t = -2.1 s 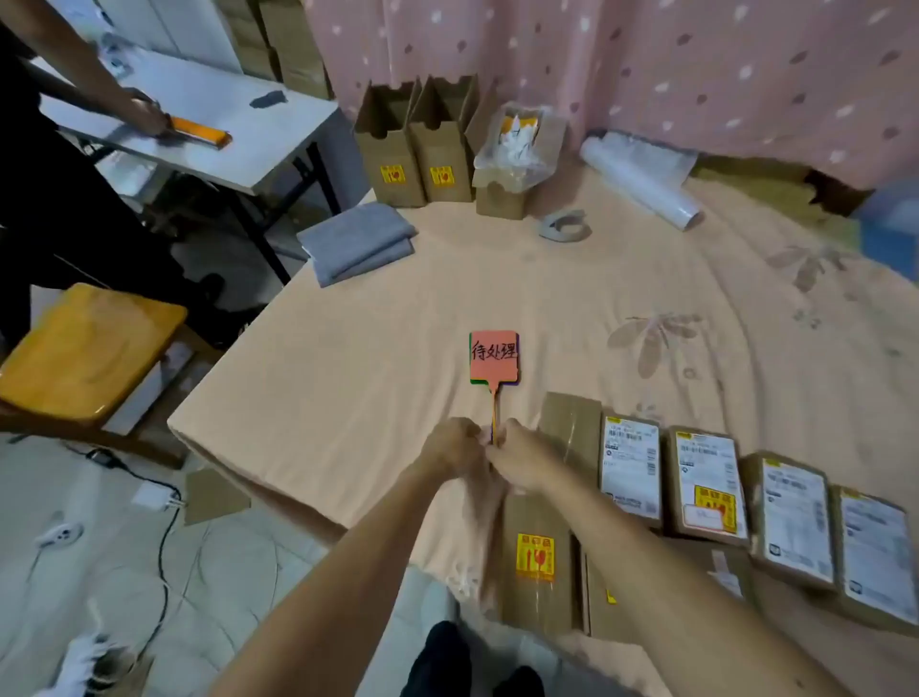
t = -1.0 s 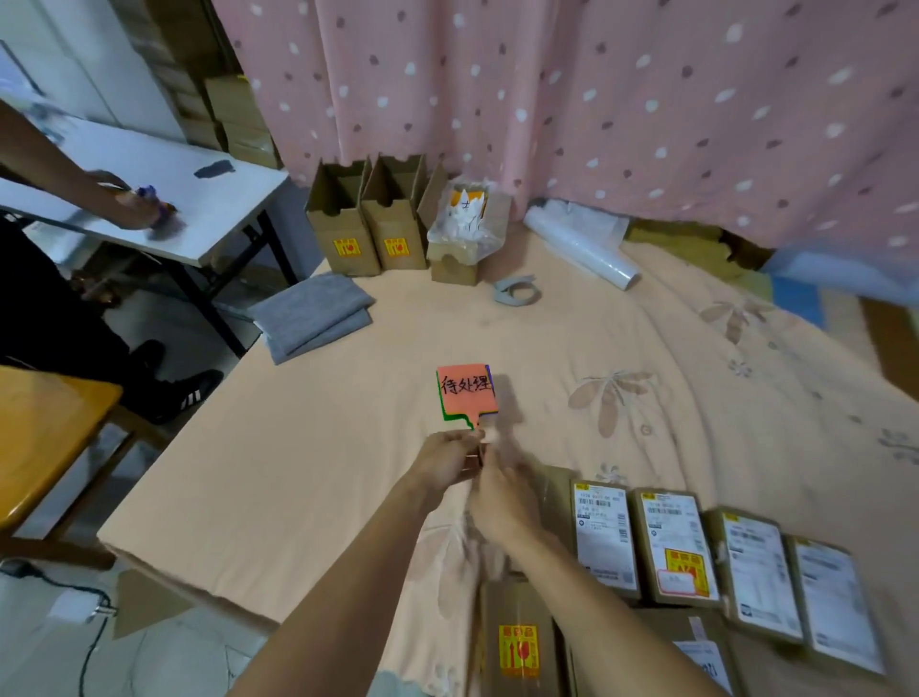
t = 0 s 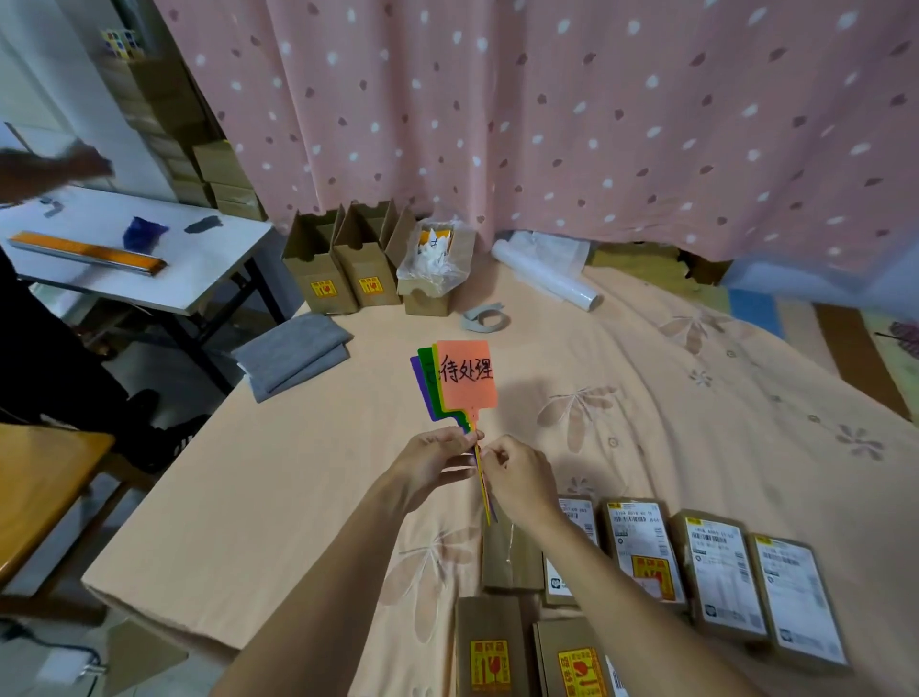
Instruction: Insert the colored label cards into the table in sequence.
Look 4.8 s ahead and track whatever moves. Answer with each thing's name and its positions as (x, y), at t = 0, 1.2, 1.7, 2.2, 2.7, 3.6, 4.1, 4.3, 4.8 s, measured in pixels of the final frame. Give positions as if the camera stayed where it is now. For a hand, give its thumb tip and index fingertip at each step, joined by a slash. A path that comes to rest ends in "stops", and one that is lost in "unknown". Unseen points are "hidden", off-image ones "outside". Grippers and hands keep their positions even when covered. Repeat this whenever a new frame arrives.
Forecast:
yellow label card: (438, 379) (403, 378) (428, 350) (482, 327) (578, 343) (586, 383) stops
green label card: (428, 382) (380, 387) (402, 358) (442, 360) (483, 362) (515, 341) (604, 337) (625, 338) (728, 358)
purple label card: (419, 387) (371, 386) (391, 361) (454, 337) (464, 369) (489, 348) (577, 338) (604, 336) (651, 363)
left hand: (477, 437)/(485, 439) (422, 424)/(429, 428) (443, 402)/(450, 405) (502, 387)/(509, 390) (523, 405)/(532, 408) (555, 401)/(563, 406) (625, 414)/(624, 418) (667, 403)/(664, 404) (695, 416)/(691, 418)
right hand: (486, 450)/(483, 460) (492, 406)/(494, 410) (466, 390)/(463, 411) (510, 400)/(501, 407) (590, 411)/(578, 411) (599, 414)/(595, 429) (623, 438)/(619, 453) (670, 424)/(669, 438) (762, 427)/(754, 431)

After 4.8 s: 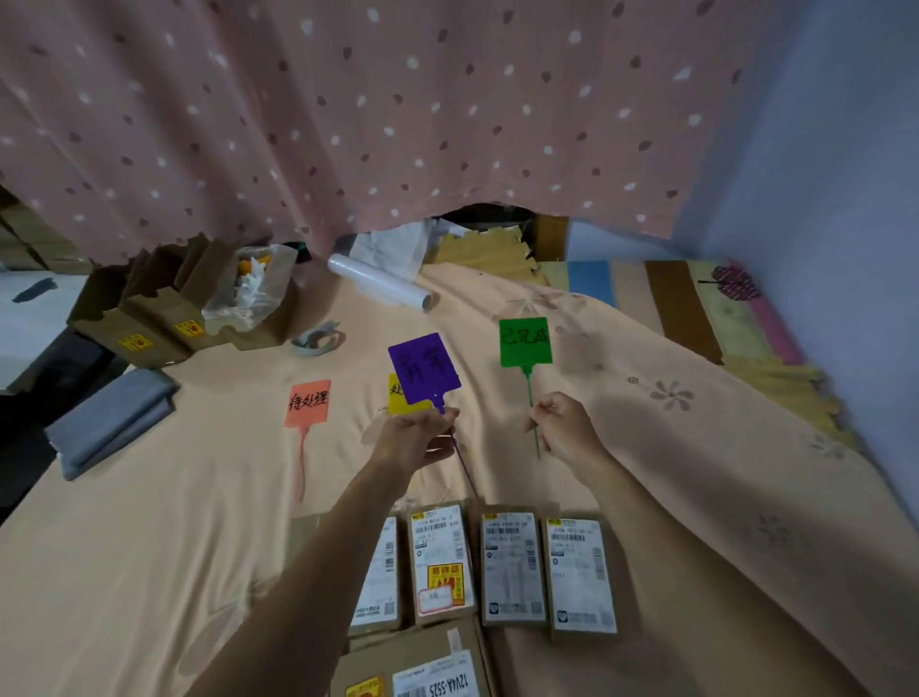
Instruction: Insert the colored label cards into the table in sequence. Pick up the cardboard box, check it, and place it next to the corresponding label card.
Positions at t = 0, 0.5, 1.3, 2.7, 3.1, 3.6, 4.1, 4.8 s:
green label card: (526, 342) (526, 387) stops
purple label card: (424, 368) (430, 399) (528, 361) (631, 389) stops
small cardboard box with fragile stickers: (280, 682) (280, 682) (280, 682) (280, 682) (280, 682) (280, 682) (280, 682) outside
left hand: (452, 419)/(456, 420) (454, 459)/(460, 456) (549, 461)/(554, 455) (635, 445)/(638, 451) (586, 438)/(588, 442) (376, 533)/(398, 535) outside outside
right hand: (537, 411)/(532, 416) (540, 434)/(546, 441) (552, 515)/(540, 528) (657, 451)/(658, 458) (644, 442)/(637, 455) (497, 546)/(498, 542) outside outside

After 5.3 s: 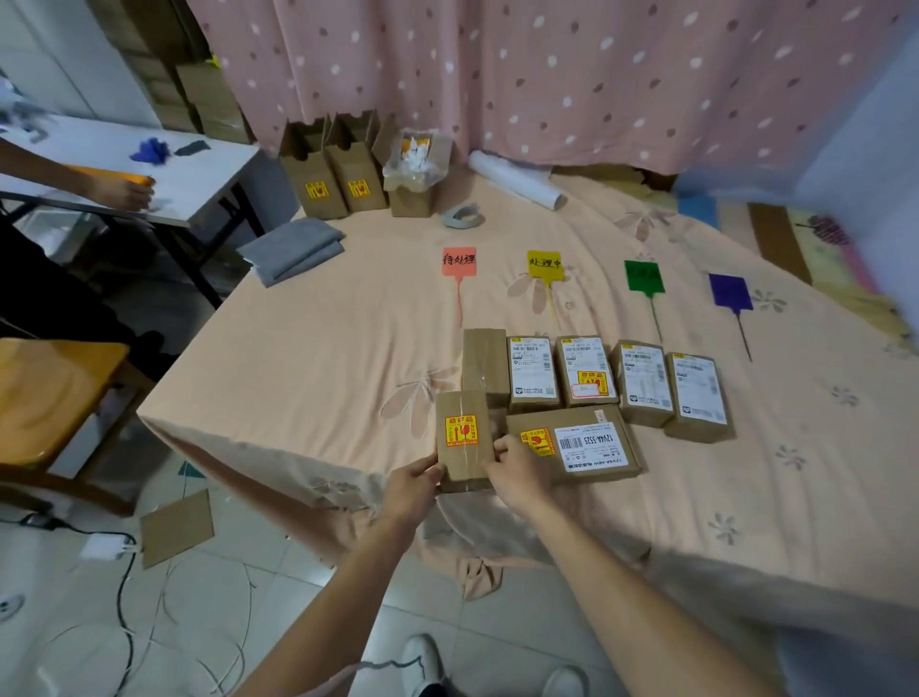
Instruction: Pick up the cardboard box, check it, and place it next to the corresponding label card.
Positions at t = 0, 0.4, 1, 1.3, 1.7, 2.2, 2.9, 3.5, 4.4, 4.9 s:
small cardboard box with fragile stickers: (464, 438) (494, 330) (661, 207) (699, 215) (669, 217) (683, 233) (627, 226) (526, 261) (709, 254) (689, 277)
left hand: (438, 469)/(445, 457) (468, 375)/(461, 353) (644, 287)/(614, 244) (638, 256)/(606, 238) (678, 273)/(625, 257) (642, 272)/(595, 238) (675, 303)/(603, 230) (543, 321)/(526, 272) (708, 270)/(707, 254) (688, 302)/(678, 274)
right hand: (485, 456)/(488, 454) (517, 360)/(518, 342) (643, 242)/(639, 228) (701, 238)/(660, 239) (685, 251)/(637, 250) (671, 262)/(659, 246) (651, 267)/(600, 255) (558, 287)/(553, 260) (733, 258)/(729, 255) (711, 278)/(710, 276)

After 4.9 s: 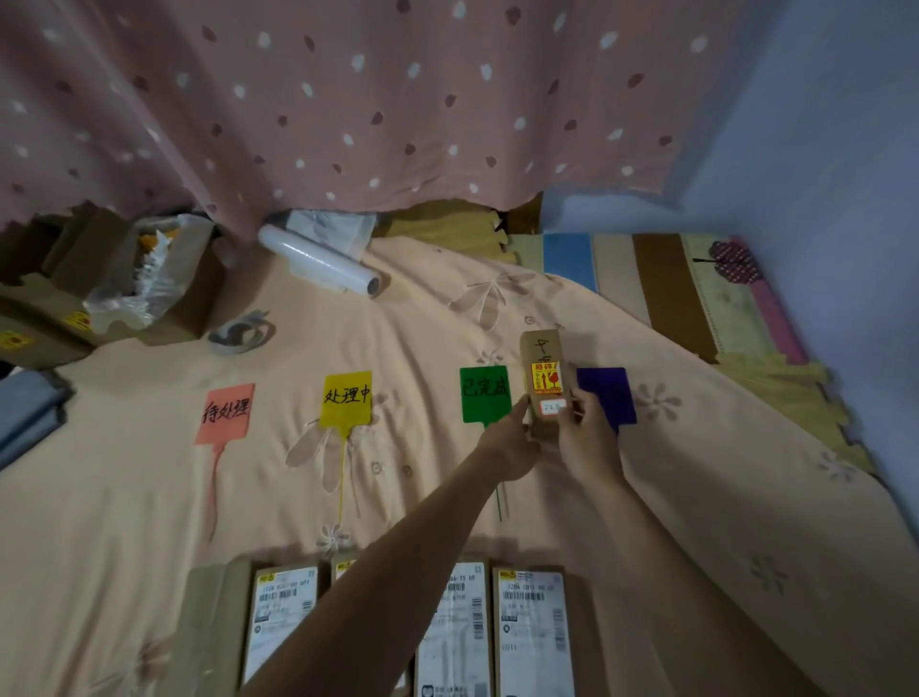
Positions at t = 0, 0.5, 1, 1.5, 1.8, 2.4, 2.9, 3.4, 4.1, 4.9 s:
wide flat cardboard box: outside outside outside outside outside (279, 690) outside outside outside outside
left hand: (533, 446)/(523, 392) (446, 440)/(467, 415) outside outside outside outside outside outside unknown
right hand: (562, 403)/(564, 391) (531, 415)/(545, 383) outside outside outside outside outside outside outside unknown

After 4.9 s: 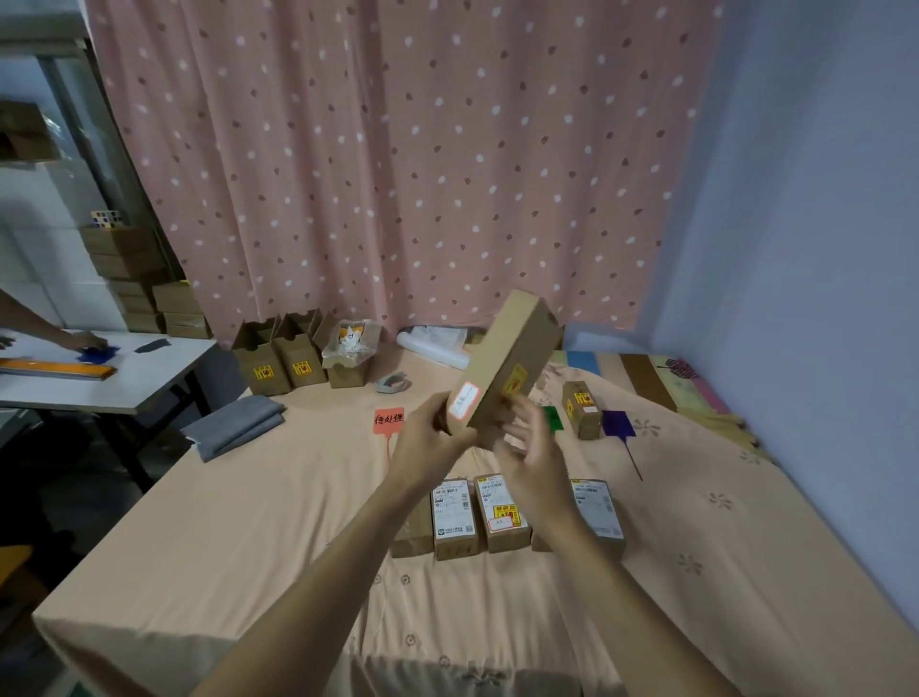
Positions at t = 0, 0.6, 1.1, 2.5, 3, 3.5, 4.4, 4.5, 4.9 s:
wide flat cardboard box: (504, 365) (492, 392) (546, 404) (667, 410) (668, 409) (666, 418) stops
left hand: (477, 436)/(473, 405) (426, 427)/(432, 382) (505, 454)/(496, 431) (681, 429)/(692, 416) (680, 429)/(656, 416) (584, 433)/(575, 420) (391, 539)/(387, 529) (390, 542)/(386, 532) (408, 540)/(407, 535)
right hand: (497, 437)/(509, 391) (570, 404)/(561, 387) (535, 414)/(551, 399) unknown

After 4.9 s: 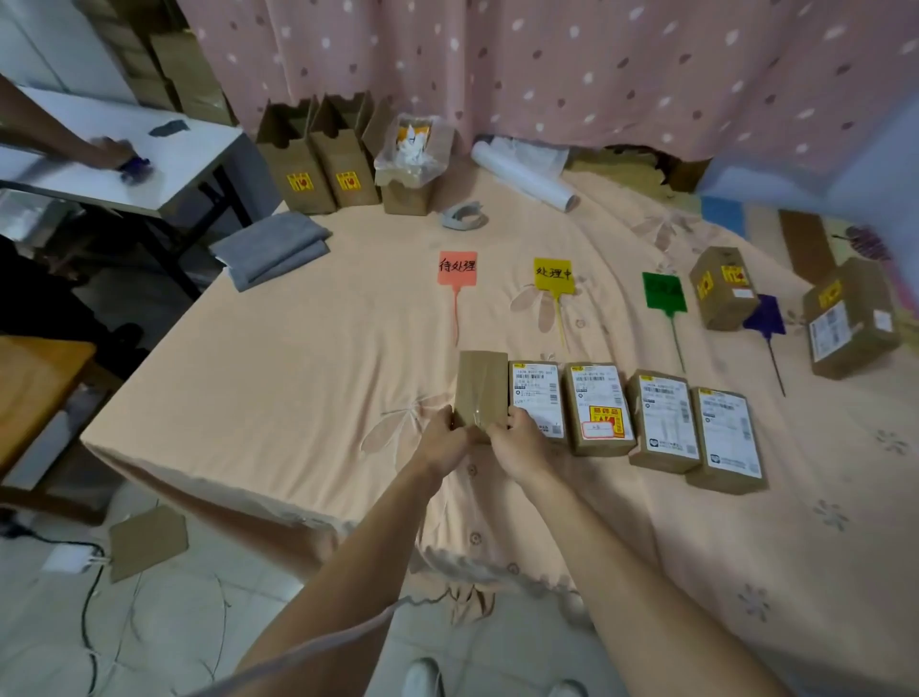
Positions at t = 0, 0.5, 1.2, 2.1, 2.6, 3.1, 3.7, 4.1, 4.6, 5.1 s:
plain taped cardboard box: (481, 394) (470, 401) (615, 150) (731, 89) (711, 76) (616, 134) (595, 215) (626, 246) (595, 274) (595, 270)
left hand: (484, 440)/(480, 428) (464, 449)/(476, 434) (609, 208)/(576, 192) (760, 145)/(737, 138) (775, 128)/(795, 119) (621, 191)/(656, 201) (578, 253)/(601, 241) (618, 257)/(623, 253) (602, 272)/(599, 275) (600, 259)/(586, 265)
right hand: (488, 423)/(491, 421) (481, 437)/(490, 414) (701, 225)/(725, 162) (847, 155)/(836, 149) (747, 190)/(900, 107) (621, 246)/(725, 167) (643, 258)/(641, 244) (668, 256)/(667, 247) (626, 271)/(622, 266) (631, 262)/(633, 267)

